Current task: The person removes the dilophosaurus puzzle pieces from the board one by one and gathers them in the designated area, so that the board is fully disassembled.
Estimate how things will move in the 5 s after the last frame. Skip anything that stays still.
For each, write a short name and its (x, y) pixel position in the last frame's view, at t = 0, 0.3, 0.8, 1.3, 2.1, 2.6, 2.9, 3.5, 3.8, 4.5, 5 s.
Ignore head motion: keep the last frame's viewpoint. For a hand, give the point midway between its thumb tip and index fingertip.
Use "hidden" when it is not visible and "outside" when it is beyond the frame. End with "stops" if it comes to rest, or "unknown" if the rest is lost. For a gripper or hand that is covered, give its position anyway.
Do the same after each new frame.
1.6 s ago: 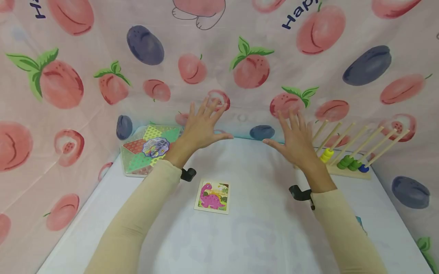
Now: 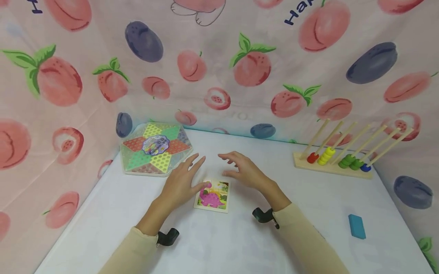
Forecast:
puzzle piece with pink dinosaur head: (207, 184) (207, 184) (207, 184) (207, 184) (207, 184) (207, 183) (207, 191) (208, 194) (209, 192) (223, 169) (240, 157)
left hand: (208, 171) (206, 183) (207, 195) (205, 199) stops
right hand: (221, 165) (217, 172) (212, 181) (208, 184) (209, 184) (210, 183) (209, 183) (211, 194) (214, 193) (228, 172) (240, 154)

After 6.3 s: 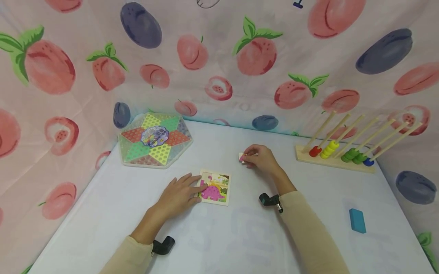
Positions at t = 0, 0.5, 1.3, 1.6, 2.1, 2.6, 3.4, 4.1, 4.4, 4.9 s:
right hand: (244, 157) (242, 159) (243, 159) (244, 160) (243, 160) (237, 153) (216, 177) stops

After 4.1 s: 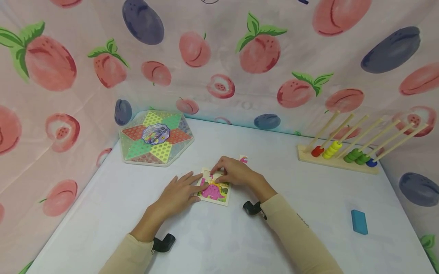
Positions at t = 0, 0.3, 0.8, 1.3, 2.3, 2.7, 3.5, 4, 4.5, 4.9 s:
cream puzzle piece with pink spot: (214, 177) (214, 176) (215, 176) (216, 175) (223, 160) (248, 146) (261, 154) (259, 160) stops
right hand: (214, 178) (215, 178) (215, 178) (215, 177) (222, 160) (246, 143) (264, 152) (262, 158) stops

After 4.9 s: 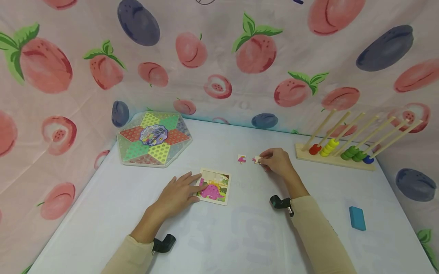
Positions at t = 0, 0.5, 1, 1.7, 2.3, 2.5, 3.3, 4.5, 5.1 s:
right hand: (261, 159) (261, 160) (261, 160) (251, 153) (225, 172) (222, 179) (223, 183) (223, 183) (223, 178)

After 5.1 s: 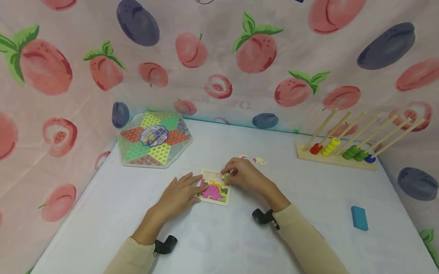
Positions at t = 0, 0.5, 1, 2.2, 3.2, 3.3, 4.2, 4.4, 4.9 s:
puzzle piece with dark foliage: (226, 176) (241, 164) (266, 157) (279, 166) stops
right hand: (224, 178) (240, 165) (267, 157) (279, 165) stops

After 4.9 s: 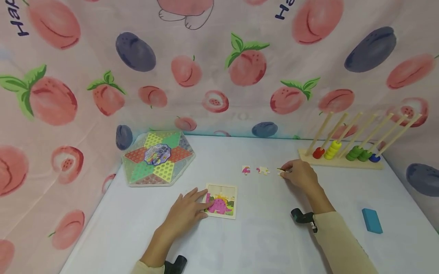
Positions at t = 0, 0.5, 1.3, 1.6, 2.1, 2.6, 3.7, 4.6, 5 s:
puzzle piece with pink dinosaur neck: (211, 199) (211, 199) (211, 199) (211, 199) (211, 199) (211, 197) (212, 193) (245, 174) (248, 185)
right hand: (282, 172) (277, 168) (221, 188) (216, 194) (216, 197) (215, 197) (218, 194) (248, 176) (252, 184)

